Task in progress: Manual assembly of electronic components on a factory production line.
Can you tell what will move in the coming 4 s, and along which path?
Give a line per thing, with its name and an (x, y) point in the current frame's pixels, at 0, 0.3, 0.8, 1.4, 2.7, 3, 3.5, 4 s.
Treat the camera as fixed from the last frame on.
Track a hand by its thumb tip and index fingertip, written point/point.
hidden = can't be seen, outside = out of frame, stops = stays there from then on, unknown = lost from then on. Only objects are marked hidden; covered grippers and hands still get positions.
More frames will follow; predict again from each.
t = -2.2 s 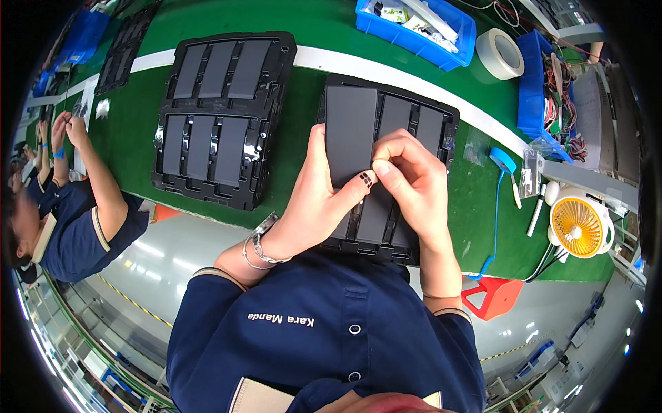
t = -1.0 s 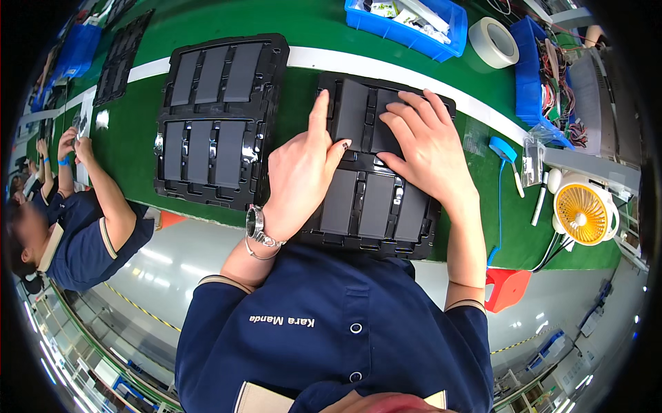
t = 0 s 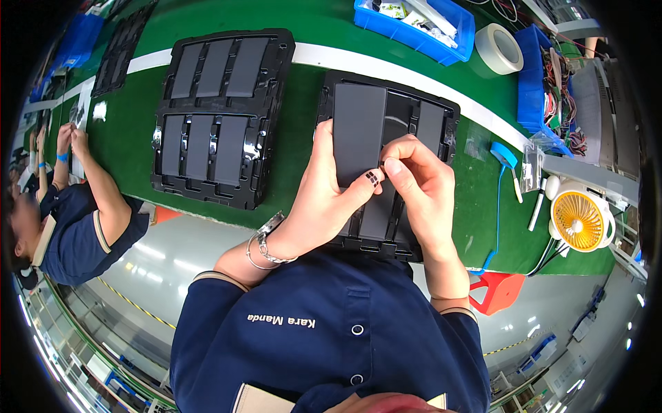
black rectangular battery: (359, 135) (365, 136) (362, 136) (366, 168) (395, 124) stops
black rectangular battery: (430, 127) (430, 127) (430, 127) hidden (433, 137) (459, 151) (336, 132) (345, 144)
left hand: (374, 173)/(358, 122) (371, 174)/(357, 125) (369, 175)/(354, 126) (364, 168)/(396, 196) (358, 173)/(372, 150) (391, 185)/(410, 184) (358, 170)/(340, 119) (365, 184)/(346, 130)
right hand: (386, 162)/(386, 170) (384, 165)/(387, 167) (383, 167)/(384, 168) (392, 139)/(395, 148) (430, 164)/(437, 124) (457, 125)/(466, 121) (395, 178)/(393, 172) (377, 173)/(375, 177)

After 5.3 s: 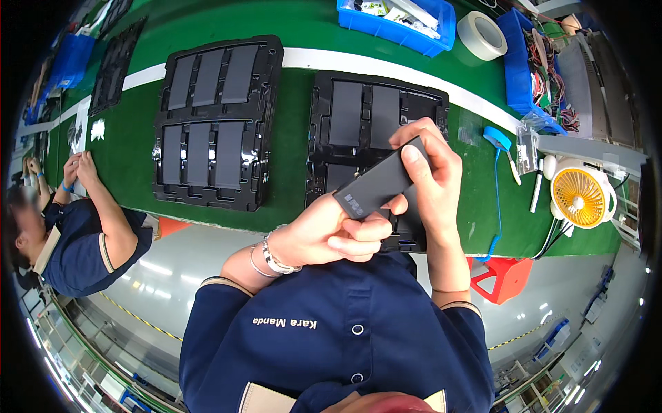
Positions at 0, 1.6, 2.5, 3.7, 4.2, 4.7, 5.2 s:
black rectangular battery: (383, 179) (422, 126) stops
black rectangular battery: (340, 180) (328, 186) (348, 156) (343, 158) (377, 196) (340, 199) (340, 192)
black rectangular battery: (376, 205) (376, 205) (376, 205) (376, 205) (376, 205) (376, 205) (390, 197)
left hand: (378, 188)/(395, 214) (317, 209)/(329, 176) (361, 194)/(347, 157) (358, 195)/(337, 158) (371, 204)/(394, 232) (324, 219)/(331, 192) (347, 224)/(346, 194)
right hand: (401, 152)/(400, 154) (426, 155)/(420, 119) (369, 185)/(372, 186) (368, 183)/(365, 189) (391, 172)/(397, 172) (391, 209)/(400, 163) (406, 199)/(416, 192)

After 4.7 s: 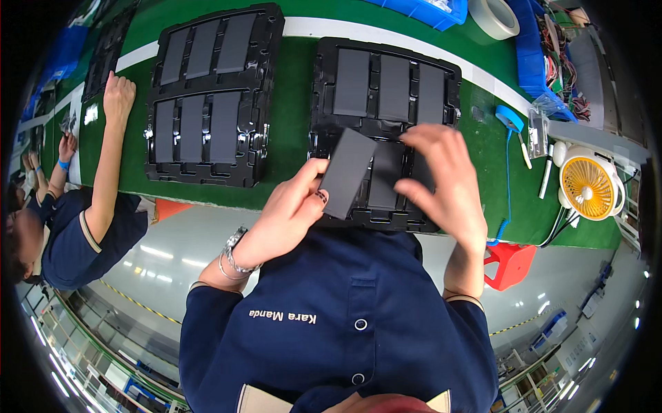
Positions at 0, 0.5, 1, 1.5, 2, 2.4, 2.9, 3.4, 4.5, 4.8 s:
black rectangular battery: (385, 177) (401, 172) (339, 131) (350, 132) (349, 133) (354, 136) (387, 172) (402, 176) (389, 174) (389, 174)
black rectangular battery: hidden hidden hidden hidden hidden hidden hidden hidden (429, 170) (350, 154)
left hand: (327, 196)/(335, 167) (353, 201)/(352, 169) (360, 171)/(343, 125) (362, 177)/(340, 122) (365, 179)/(332, 117) (367, 176)/(361, 131) (380, 173)/(401, 208) (247, 161)/(184, 132) (362, 185)/(401, 189) (371, 189)/(367, 149)
right hand: (401, 186)/(411, 136) (417, 175)/(429, 167) (386, 162)/(385, 159) (373, 166)/(376, 163) (375, 166)/(373, 168) (385, 162)/(380, 145) (406, 145)/(411, 138) (425, 165)/(415, 141) (404, 215)/(401, 217) (409, 188)/(415, 184)

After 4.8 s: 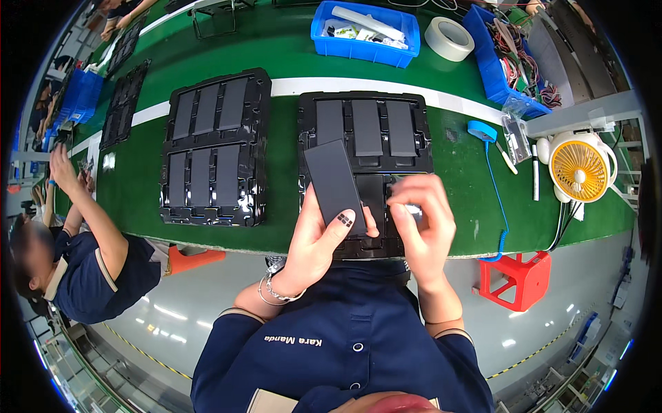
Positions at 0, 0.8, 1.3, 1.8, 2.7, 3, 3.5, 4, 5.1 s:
black rectangular battery: (330, 123) (330, 123) (330, 123) (330, 123) (330, 123) (330, 123) (336, 113) (176, 116) (183, 117)
black rectangular battery: (367, 127) (367, 127) (367, 127) (367, 127) (367, 127) (367, 127) (373, 118) (206, 108) (207, 110)
black rectangular battery: (400, 128) (400, 128) (400, 128) (400, 128) (400, 128) (400, 128) (405, 125) (236, 102) (233, 105)
black rectangular battery: (333, 203) (333, 203) (333, 203) (333, 203) (333, 203) (333, 203) (337, 206) (175, 186) (177, 182)
black rectangular battery: (372, 198) (372, 198) (372, 198) (372, 198) (372, 198) (372, 198) (376, 207) (206, 181) (200, 179)
black rectangular battery: (335, 189) (341, 199) (343, 199) (375, 226) (408, 206) (408, 206) (411, 207) (240, 175) (227, 177)
black plastic six-slot tray: (367, 166) (367, 166) (367, 166) (367, 166) (367, 166) (367, 166) (370, 160) (209, 142) (209, 144)
left hand: (352, 213)/(346, 180) (357, 219)/(332, 182) (363, 227)/(338, 179) (372, 228)/(390, 248) (314, 212)/(295, 181) (320, 214)/(297, 180) (314, 213)/(292, 169) (158, 191)/(157, 170) (364, 204)/(384, 181)
right hand: (388, 208)/(393, 203) (366, 216)/(369, 211) (367, 216)/(369, 216) (384, 198)/(391, 201) (436, 187)/(433, 169) (500, 396)/(494, 403) (472, 400)/(472, 402) (413, 194)/(415, 174) (430, 200)/(432, 176)

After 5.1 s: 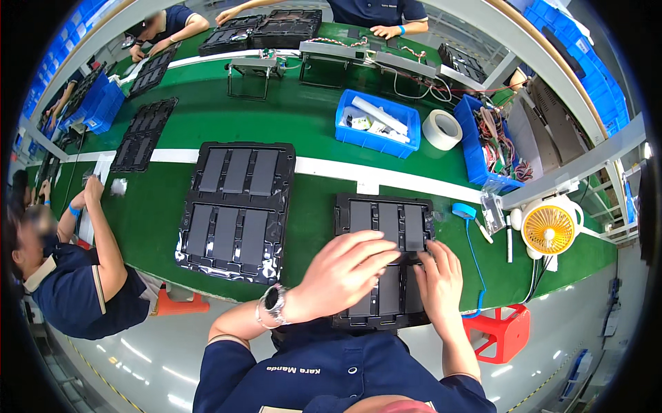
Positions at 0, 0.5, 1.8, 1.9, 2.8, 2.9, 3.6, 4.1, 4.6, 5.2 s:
black rectangular battery: (360, 218) hidden (353, 206) (351, 207) (360, 210) (358, 209) (361, 211) (372, 232) (365, 225) (369, 217)
black rectangular battery: (389, 223) (389, 223) (389, 223) (389, 223) (389, 223) (389, 223) (389, 223) (389, 223) (389, 223) (418, 223)
left hand: (375, 272)/(394, 254) (361, 221)/(373, 225) (369, 229)/(362, 207) (367, 230)/(359, 207) (367, 236)/(355, 210) (367, 238)/(356, 212) (368, 234)/(364, 215) (371, 235)/(398, 254) (348, 230)/(370, 224) (374, 244)/(374, 228)
right hand: (420, 270)/(424, 251) (355, 243)/(356, 218) (380, 224)/(375, 222) (377, 222)/(374, 222) (374, 231)/(374, 231) (374, 229)/(373, 231) (379, 225)/(373, 224) (391, 217)/(399, 225) (398, 227)/(403, 204) (417, 227)/(420, 224)

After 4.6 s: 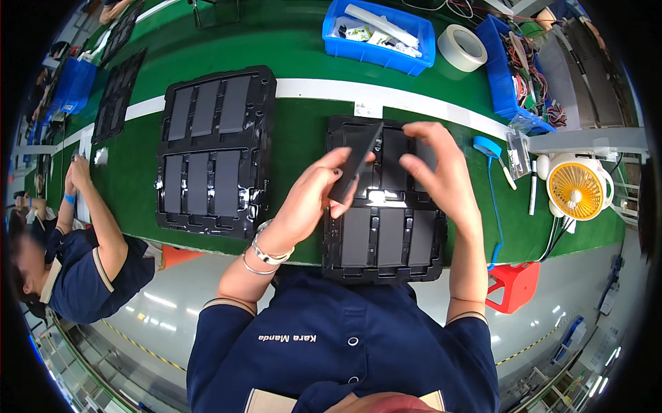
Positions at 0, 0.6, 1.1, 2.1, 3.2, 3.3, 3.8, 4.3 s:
black rectangular battery: (357, 162) (364, 150) stops
black rectangular battery: (394, 160) (423, 171) (356, 166) (372, 171) (430, 142) (405, 155) (396, 157) (396, 157)
black rectangular battery: (425, 151) (425, 151) (425, 151) (425, 151) (425, 151) (425, 151) (431, 161) (370, 180)
left hand: (338, 167)/(368, 156) (372, 184)/(374, 162) (375, 201)/(356, 156) (384, 205)/(362, 161) (372, 187)/(367, 144) (364, 196)/(360, 153) (379, 210)/(383, 188) (365, 186)/(374, 166)
right hand: (405, 161)/(411, 132) (428, 166)/(432, 162) (392, 192)/(390, 192) (392, 192)/(392, 199) (439, 127)/(433, 111) (420, 136)/(414, 122) (436, 186)/(434, 162) (418, 195)/(419, 190)

